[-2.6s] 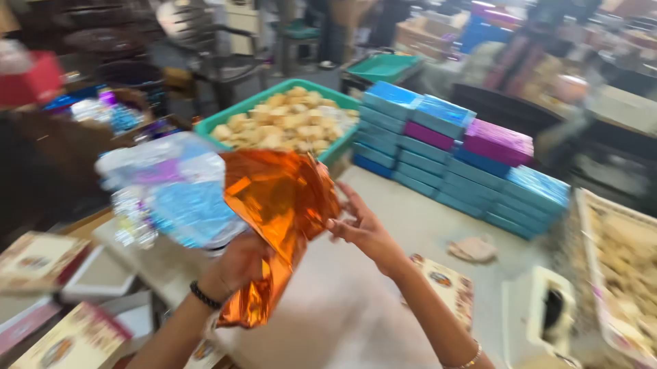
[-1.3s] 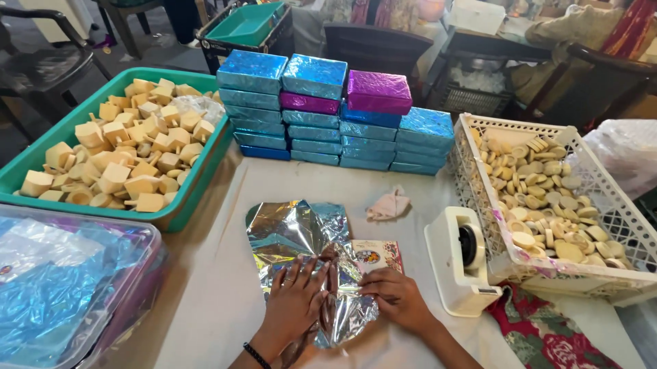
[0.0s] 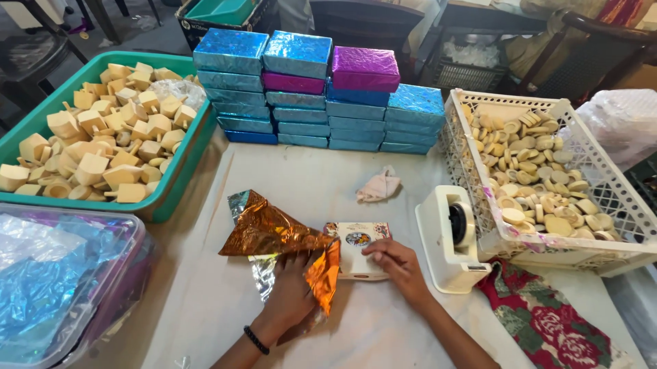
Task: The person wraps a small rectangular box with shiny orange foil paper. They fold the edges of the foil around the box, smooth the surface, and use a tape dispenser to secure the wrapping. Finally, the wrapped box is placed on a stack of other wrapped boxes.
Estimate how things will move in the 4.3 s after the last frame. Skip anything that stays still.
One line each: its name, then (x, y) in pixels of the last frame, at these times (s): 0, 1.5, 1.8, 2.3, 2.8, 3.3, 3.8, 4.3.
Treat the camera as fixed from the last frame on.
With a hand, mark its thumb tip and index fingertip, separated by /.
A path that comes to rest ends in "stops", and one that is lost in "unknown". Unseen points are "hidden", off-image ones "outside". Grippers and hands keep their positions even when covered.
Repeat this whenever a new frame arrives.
orange and silver foil sheet: (282, 251) (307, 256) stops
left hand: (323, 286)/(320, 249) (378, 314)/(365, 265) (353, 297)/(359, 263) (353, 303)/(361, 270) (352, 305)/(362, 273) (347, 300)/(354, 271) stops
right hand: (377, 255)/(367, 254) (373, 287)/(380, 296) (373, 286)/(376, 293) (379, 294)/(381, 294) (379, 298)/(381, 293) (399, 280)/(410, 285) (487, 258)/(489, 256) (511, 288)/(515, 281)

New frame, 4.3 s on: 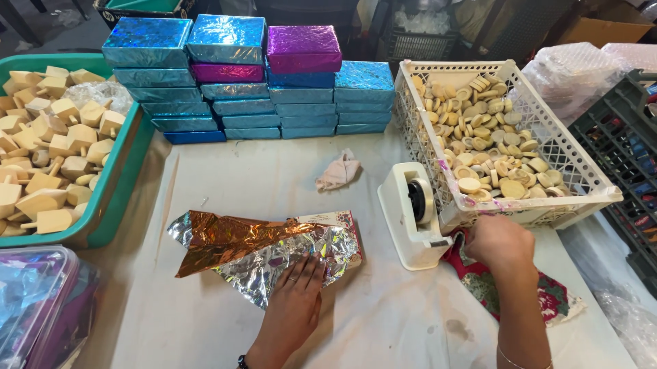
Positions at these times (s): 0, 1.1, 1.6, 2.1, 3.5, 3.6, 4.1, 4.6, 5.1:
orange and silver foil sheet: (267, 251) (265, 250) (264, 252) (254, 253) (243, 245) (241, 243) (252, 246) (283, 258) (290, 235)
small floral-printed cardboard box: (339, 224) (339, 224) (339, 224) (339, 224) (331, 219) (329, 223) (334, 232) (401, 201) (475, 206)
left hand: (317, 295)/(320, 265) (316, 296)/(319, 264) (316, 295)/(321, 264) (316, 289)/(312, 256) (294, 267)/(281, 237) (297, 268)/(281, 235) (298, 265)/(287, 235) (317, 257)/(311, 242) (336, 258)/(339, 223)
right hand: (474, 254)/(477, 247) (457, 251)/(455, 242) (456, 254)/(457, 243) (423, 252)/(432, 243) (332, 249)/(347, 208) (335, 245)/(355, 209) (364, 236)/(363, 216) (461, 213)/(443, 195) (506, 229)/(517, 184)

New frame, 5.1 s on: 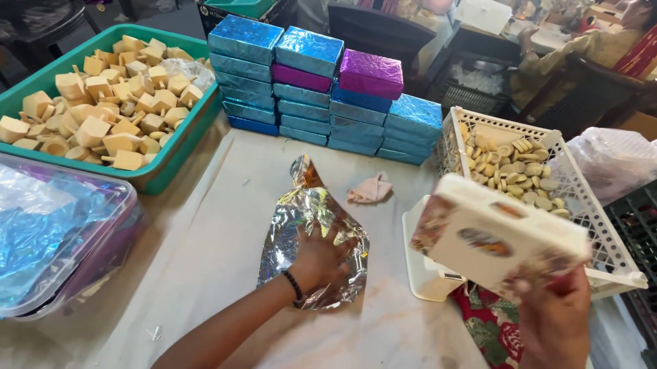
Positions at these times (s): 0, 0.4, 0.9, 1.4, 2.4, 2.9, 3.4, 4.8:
orange and silver foil sheet: (311, 236) (328, 249) (335, 254) (331, 246) (327, 241) (325, 248) (325, 254) (320, 254)
small floral-printed cardboard box: (498, 241) (377, 256) (362, 285) (367, 283) (346, 258) (339, 271) (327, 282) (326, 282)
left hand: (348, 269)/(358, 238) (358, 256)/(363, 224) (336, 230)/(339, 209) (314, 205)/(314, 189) (322, 232)/(322, 228) (313, 271)/(321, 265) (284, 226)/(288, 229) (169, 143)/(163, 145)
right hand: (521, 280)/(541, 241) (395, 289)/(391, 253) (388, 319)/(369, 283) (393, 319)/(374, 291) (344, 293)/(344, 263) (338, 278)/(332, 266) (331, 281)/(329, 269) (330, 278)/(328, 268)

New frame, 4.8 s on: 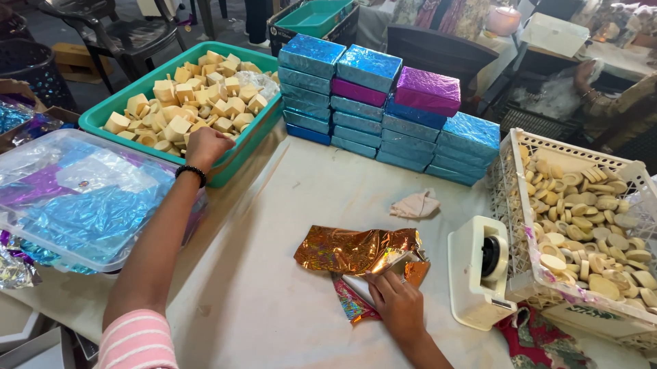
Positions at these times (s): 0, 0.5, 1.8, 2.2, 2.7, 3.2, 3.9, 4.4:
orange and silver foil sheet: (361, 258) (363, 259) (376, 261) (383, 265) (369, 256) (378, 236) (372, 238) (365, 229)
small floral-printed cardboard box: (368, 284) (368, 284) (390, 275) (387, 275) (391, 275) (390, 269) (385, 266) (384, 264)
left hand: (234, 143)/(228, 143) (236, 150)/(232, 147) (340, 260)/(347, 236) (366, 224)/(357, 211) (339, 267)/(351, 255) (371, 180)/(370, 163) (360, 207)/(362, 186) (362, 298)/(369, 288)
right hand: (370, 283)/(369, 273) (371, 284)/(369, 275) (373, 284)/(384, 262) (373, 284)/(375, 280) (373, 285)/(377, 284) (374, 285)/(377, 282) stops

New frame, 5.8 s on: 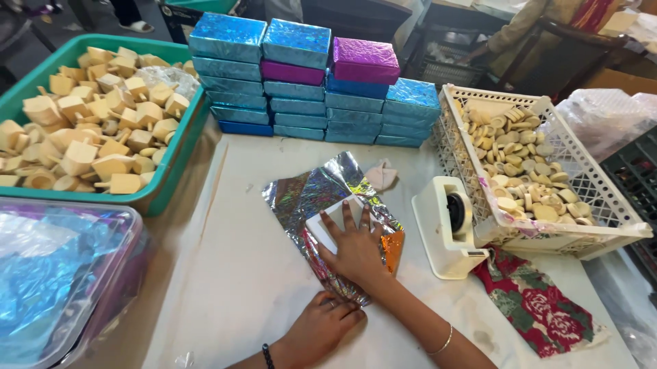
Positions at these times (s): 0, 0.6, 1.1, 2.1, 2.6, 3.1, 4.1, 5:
orange and silver foil sheet: (331, 217) (337, 240) (351, 252) stops
small floral-printed cardboard box: (342, 228) (345, 233) (352, 236) (346, 228) (355, 232) (358, 233) (371, 223) (371, 223)
left hand: (344, 327)/(360, 315) (307, 318)/(323, 305) (325, 286)/(325, 241) (322, 266)/(325, 244) (324, 266)/(327, 244) (322, 275)/(325, 245) (322, 298)/(320, 283) (322, 301)/(326, 290)
right hand: (319, 248)/(322, 213) (380, 318)/(369, 279) (398, 318)/(389, 311) (398, 316)/(388, 309) (399, 317)/(388, 309) (396, 319)/(387, 313) (400, 318)/(390, 312) (413, 296)/(403, 287)

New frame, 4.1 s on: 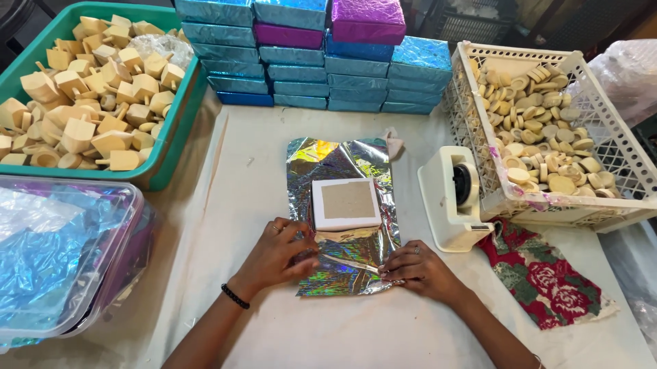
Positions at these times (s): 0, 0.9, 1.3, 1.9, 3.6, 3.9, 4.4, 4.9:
orange and silver foil sheet: (344, 218) (343, 219) (338, 198) (336, 184) (335, 195) (335, 184) (338, 185) (342, 174)
left hand: (315, 265)/(314, 250) (314, 268)/(318, 257) (296, 219)/(300, 219) (301, 221)/(290, 201) unknown
right hand: (394, 284)/(384, 278) (408, 263)/(398, 254) (392, 195)/(384, 192) (377, 174)/(374, 182) (368, 214)/(377, 189) (371, 208)/(375, 190) (376, 191)/(385, 194) (382, 180)/(388, 189)

